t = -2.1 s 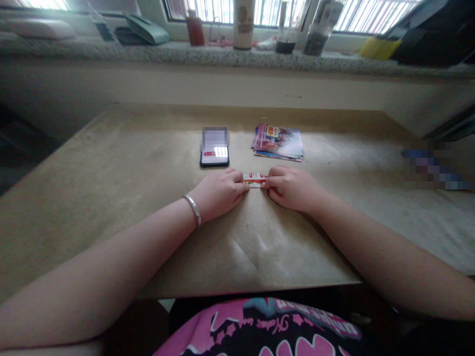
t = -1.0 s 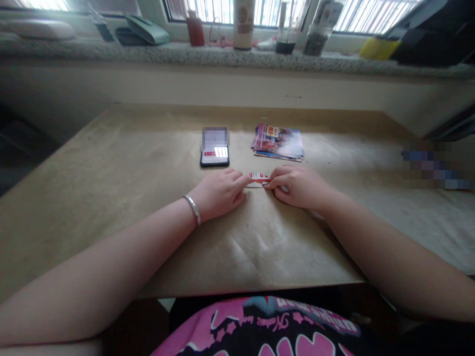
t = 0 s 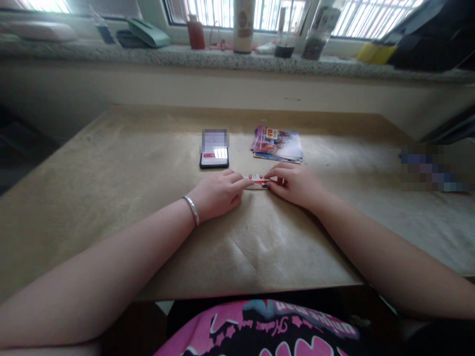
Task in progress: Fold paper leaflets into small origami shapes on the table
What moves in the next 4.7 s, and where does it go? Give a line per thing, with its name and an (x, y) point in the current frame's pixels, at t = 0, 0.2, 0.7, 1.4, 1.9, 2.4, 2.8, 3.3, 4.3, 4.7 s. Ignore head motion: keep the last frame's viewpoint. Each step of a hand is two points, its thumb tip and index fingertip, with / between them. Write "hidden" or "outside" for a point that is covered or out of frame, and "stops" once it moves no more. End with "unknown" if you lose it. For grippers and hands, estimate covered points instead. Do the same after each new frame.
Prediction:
left hand: (241, 192)/(251, 186) (249, 198)/(255, 190) (250, 196)/(254, 188) (251, 193)/(256, 190) stops
right hand: (269, 184)/(265, 181) (267, 185)/(263, 180) (266, 192)/(269, 194) (265, 186)/(258, 185) (262, 192)/(258, 189) (258, 191)/(261, 192) (260, 187)/(263, 189) (261, 190)/(260, 190) (261, 184)/(261, 188) (261, 184)/(261, 186)

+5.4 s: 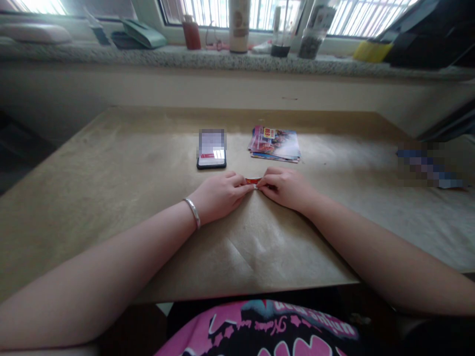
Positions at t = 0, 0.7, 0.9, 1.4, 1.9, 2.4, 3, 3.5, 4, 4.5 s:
left hand: (246, 195)/(253, 189) (246, 195)/(253, 189) (246, 195)/(253, 189) (246, 194)/(253, 189) (244, 194)/(251, 191) (238, 194)/(244, 193) (236, 195)/(237, 195) (240, 192)/(245, 186) (244, 191)/(252, 179) (246, 190)/(249, 185)
right hand: (260, 188)/(259, 190) (261, 188)/(260, 190) (261, 188)/(260, 190) (266, 189)/(260, 190) (269, 190)/(263, 192) (273, 191)/(265, 193) (276, 191)/(269, 193) (270, 188)/(265, 188) (259, 189)/(258, 187) (258, 184)/(256, 186)

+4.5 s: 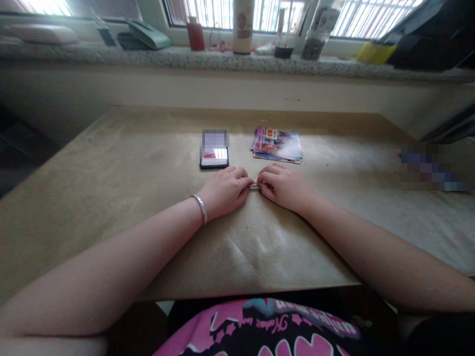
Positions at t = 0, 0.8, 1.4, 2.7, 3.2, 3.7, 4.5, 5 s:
left hand: (248, 189)/(252, 185) (246, 185)/(251, 180) (247, 184)/(250, 181) (245, 185)/(240, 189) (243, 185)/(240, 189) (245, 186)/(241, 190) (244, 186)/(240, 189) (241, 183)/(243, 187)
right hand: (261, 184)/(259, 186) (260, 178)/(259, 181) (258, 181)/(258, 181) (263, 186)/(261, 189) (272, 186)/(271, 190) (265, 190)/(261, 186) (275, 187)/(275, 188) (263, 186)/(265, 189)

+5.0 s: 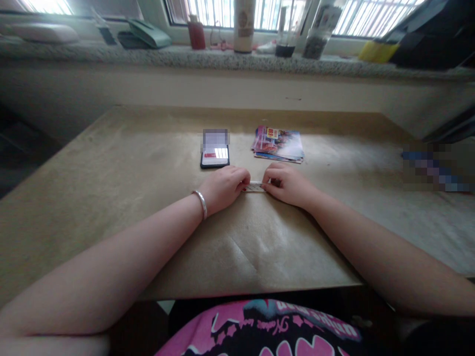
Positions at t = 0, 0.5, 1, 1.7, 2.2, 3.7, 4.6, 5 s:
left hand: (242, 182)/(244, 187) (248, 192)/(249, 188) (248, 185)/(246, 187) (248, 186)/(247, 190) (247, 188)/(248, 190) (252, 196)/(256, 188) (250, 197)/(251, 193) (249, 195)/(250, 193)
right hand: (264, 186)/(266, 189) (263, 182)/(266, 182) (261, 184)/(261, 184) (259, 187)/(258, 188) (257, 183)/(259, 187) (263, 188)/(260, 185) (263, 197)/(260, 195) (262, 193)/(261, 196)

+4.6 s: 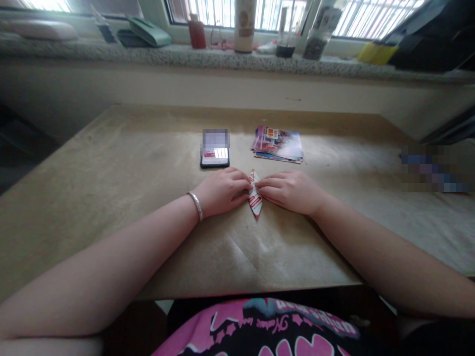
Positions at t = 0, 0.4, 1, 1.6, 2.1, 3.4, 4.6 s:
left hand: (250, 197)/(251, 193) (249, 195)/(250, 193) (254, 195)/(250, 194) (251, 190)/(243, 190) (251, 189)/(243, 189) (248, 188)/(245, 188) (249, 183)/(243, 187)
right hand: (263, 197)/(260, 195) (262, 193)/(261, 195) (265, 192)/(261, 193) (258, 191)/(256, 192) (258, 189)/(256, 191) (259, 189)/(258, 190) (255, 183)/(259, 187)

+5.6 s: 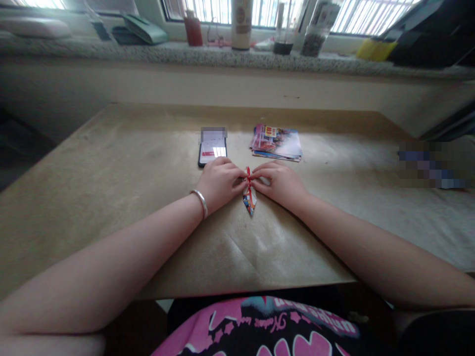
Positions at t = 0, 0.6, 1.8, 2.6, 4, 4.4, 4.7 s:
folded red and white paper leaflet: (249, 192) (249, 192) (251, 197) (247, 185) (253, 178) stops

